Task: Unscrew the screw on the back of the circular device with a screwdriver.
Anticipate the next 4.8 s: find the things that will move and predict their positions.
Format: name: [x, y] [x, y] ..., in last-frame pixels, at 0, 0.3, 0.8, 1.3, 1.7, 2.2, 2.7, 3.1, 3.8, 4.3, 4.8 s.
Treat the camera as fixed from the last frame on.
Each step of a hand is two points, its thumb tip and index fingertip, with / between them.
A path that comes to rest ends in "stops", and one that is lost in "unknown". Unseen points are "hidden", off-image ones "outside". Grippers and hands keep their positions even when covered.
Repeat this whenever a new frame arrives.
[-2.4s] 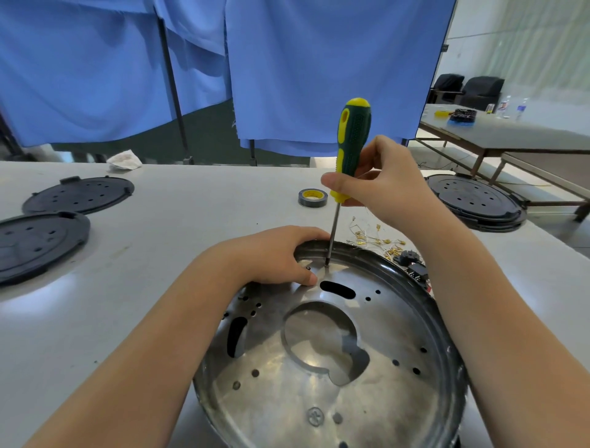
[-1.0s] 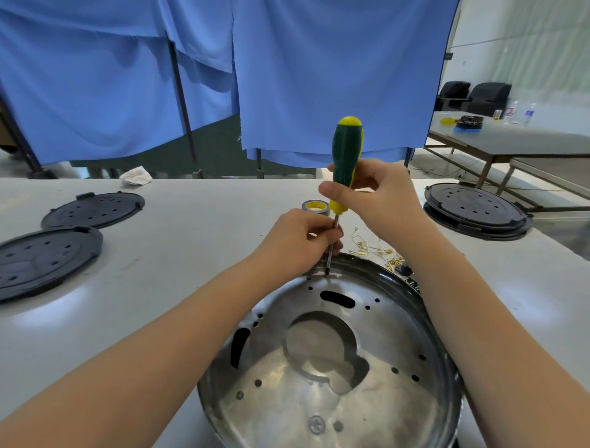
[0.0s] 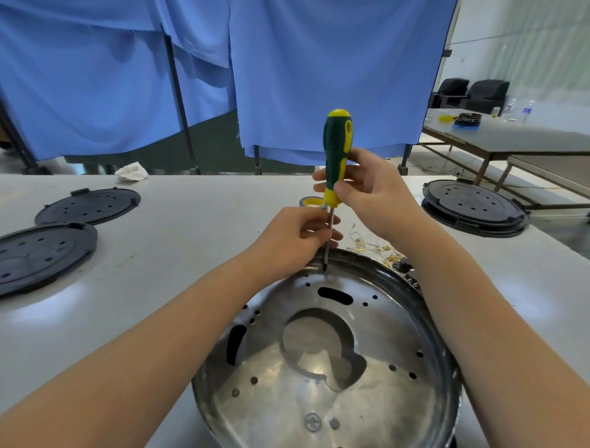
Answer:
green and yellow screwdriver: [333, 183] [342, 183] [333, 184] [339, 183] [342, 183] [329, 184] [340, 183] [332, 181] [335, 183] [339, 182] [347, 183]
left hand: [325, 231]/[335, 224] [336, 232]/[338, 229] [330, 233]/[337, 228] [340, 234]/[336, 230] [340, 233]/[334, 231] [335, 233]/[334, 229] [336, 235]/[337, 231] [332, 233]/[337, 224] [335, 234]/[338, 228] [338, 231]/[341, 229] [336, 237]/[341, 230]
right hand: [335, 183]/[326, 154] [318, 177]/[327, 164] [332, 182]/[325, 164] [312, 191]/[332, 175] [316, 186]/[321, 163] [320, 192]/[320, 167] [332, 193]/[326, 162] [325, 184]/[324, 181] [328, 189]/[324, 162] [316, 186]/[325, 175] [320, 182]/[329, 167]

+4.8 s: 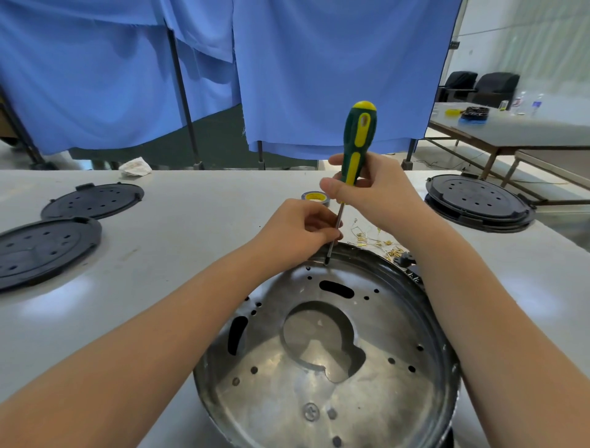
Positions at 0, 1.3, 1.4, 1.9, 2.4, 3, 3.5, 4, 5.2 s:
green and yellow screwdriver: [348, 176] [333, 176] [327, 177] [344, 175] [334, 175] [342, 175] [344, 175] [311, 164] [308, 202]
left hand: [336, 231]/[341, 224] [342, 225]/[343, 222] [345, 224]/[339, 223] [341, 223]/[348, 219] [354, 228]/[340, 229] [348, 229]/[345, 225] [341, 222]/[346, 221] [321, 204]/[322, 206] [302, 239]/[302, 246]
right hand: [320, 176]/[329, 161] [342, 178]/[330, 151] [336, 178]/[332, 151] [337, 180]/[335, 166] [319, 188]/[332, 176] [335, 181]/[333, 155] [343, 174]/[335, 164] [336, 210]/[333, 204] [332, 258]/[335, 255]

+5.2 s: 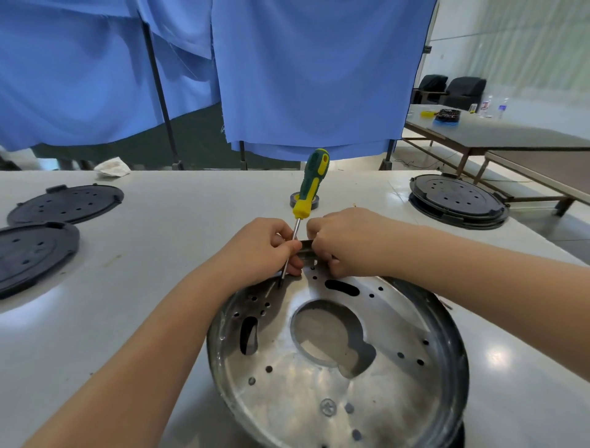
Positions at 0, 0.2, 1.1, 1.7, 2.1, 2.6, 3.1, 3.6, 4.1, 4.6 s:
green and yellow screwdriver: [303, 204] [303, 204] [308, 184] [354, 165] [361, 174] [359, 181] [366, 183] [359, 180] [351, 177] [361, 179]
left hand: [299, 241]/[298, 248] [298, 241]/[298, 248] [307, 223]/[307, 228] [317, 231]/[330, 237] [313, 262]/[330, 247] [305, 265]/[325, 245] [304, 264]/[324, 246] [305, 264]/[325, 247] [306, 263]/[331, 251] [326, 265]/[340, 261]
right hand: [328, 259]/[331, 256] [326, 258]/[325, 254] [319, 211]/[316, 213] [338, 182]/[338, 178] [345, 186]/[354, 162] [344, 202]/[345, 178] [353, 202]/[350, 181] [330, 192]/[342, 182] [336, 181]/[347, 147] [333, 167]/[346, 171]

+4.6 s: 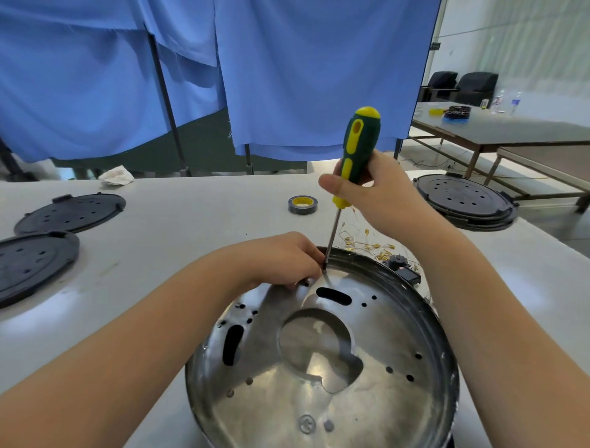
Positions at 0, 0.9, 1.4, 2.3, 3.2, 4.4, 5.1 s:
left hand: [317, 271]/[332, 267] [323, 270]/[323, 268] [325, 269]/[316, 271] [326, 270]/[321, 268] [326, 268]/[320, 266] [326, 269]/[321, 268] [324, 259]/[317, 264]
right hand: [318, 172]/[333, 175] [329, 180]/[342, 143] [323, 167]/[343, 158] [336, 170]/[349, 135] [323, 162]/[337, 134] [336, 157]/[359, 114] [346, 167]/[350, 127]

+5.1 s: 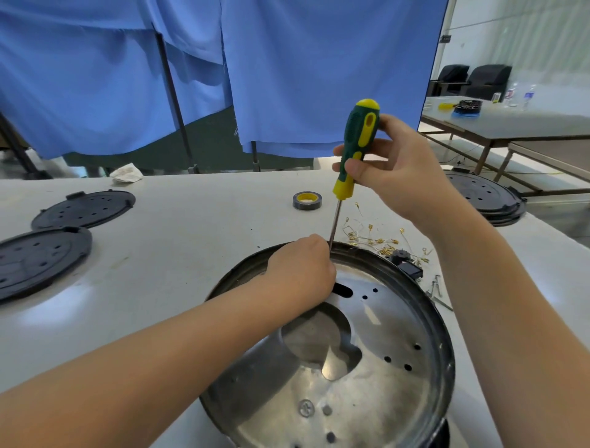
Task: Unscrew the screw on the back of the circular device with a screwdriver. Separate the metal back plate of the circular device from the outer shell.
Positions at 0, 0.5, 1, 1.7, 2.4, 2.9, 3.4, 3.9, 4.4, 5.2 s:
green and yellow screwdriver: [348, 177] [355, 185] [360, 186] [361, 185] [337, 183] [371, 183] [436, 264] [452, 262] [473, 298] [373, 262]
round metal back plate: [324, 353] [324, 353] [324, 353] [324, 353] [324, 353] [324, 353] [315, 355] [313, 356] [306, 279] [214, 224]
black plastic ring shell: [440, 435] [440, 435] [440, 435] [440, 435] [440, 435] [440, 435] [440, 435] [440, 435] [440, 435] [421, 382]
small metal screw: hidden hidden hidden hidden [305, 205] [343, 204] hidden hidden hidden hidden
left hand: [326, 253]/[320, 258] [316, 263]/[314, 265] [334, 263]/[320, 260] [325, 236]/[316, 236] [291, 206]/[301, 210] [288, 243]/[282, 232] [241, 286]/[239, 303] [232, 293]/[237, 303] [220, 265]/[217, 281] [181, 231]/[193, 241]
right hand: [347, 162]/[351, 123] [338, 161]/[355, 128] [343, 164]/[361, 131] [343, 162]/[363, 129] [310, 204]/[318, 194] [347, 209]/[344, 197] [428, 289]/[435, 280] [421, 280]/[444, 283] [409, 254]/[421, 257] [354, 292]/[366, 267]

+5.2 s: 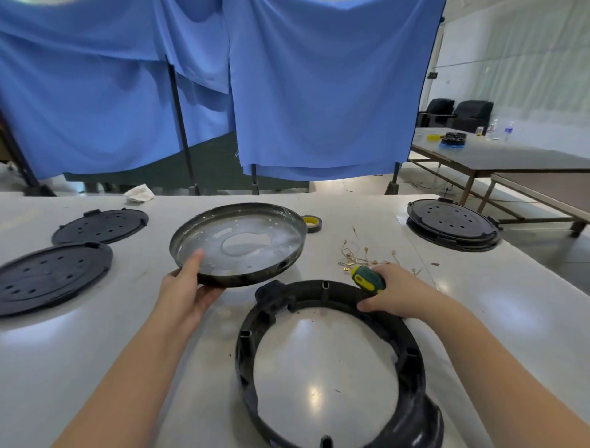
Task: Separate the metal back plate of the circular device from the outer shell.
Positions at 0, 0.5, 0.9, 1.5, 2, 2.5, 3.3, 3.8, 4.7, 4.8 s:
green and yellow screwdriver: [370, 280] [368, 279] [363, 282] [364, 285] [367, 278] [403, 297] [443, 318] [446, 301] stops
round metal back plate: [239, 245] [218, 250] [231, 266] [233, 274] stops
black plastic ring shell: [410, 379] [409, 372] [414, 373] [414, 374] [423, 371] [408, 335] [397, 314] [313, 289] [291, 229] [297, 233]
left hand: [203, 249]/[212, 258] [187, 253]/[192, 264] [202, 277]/[202, 289] [212, 268]/[192, 282] [261, 323]/[264, 341] [248, 312]/[242, 330] [239, 301]/[238, 314] [238, 312]/[231, 317] [256, 304]/[255, 310] [257, 302]/[261, 303]
right hand: [353, 306]/[363, 285] [350, 297]/[364, 290] [351, 296]/[369, 290] [352, 296]/[373, 296] [353, 285]/[381, 285] [386, 251]/[380, 267] [420, 281]/[442, 274] [370, 274]/[366, 271] [334, 250]/[328, 246] [341, 250]/[336, 250]

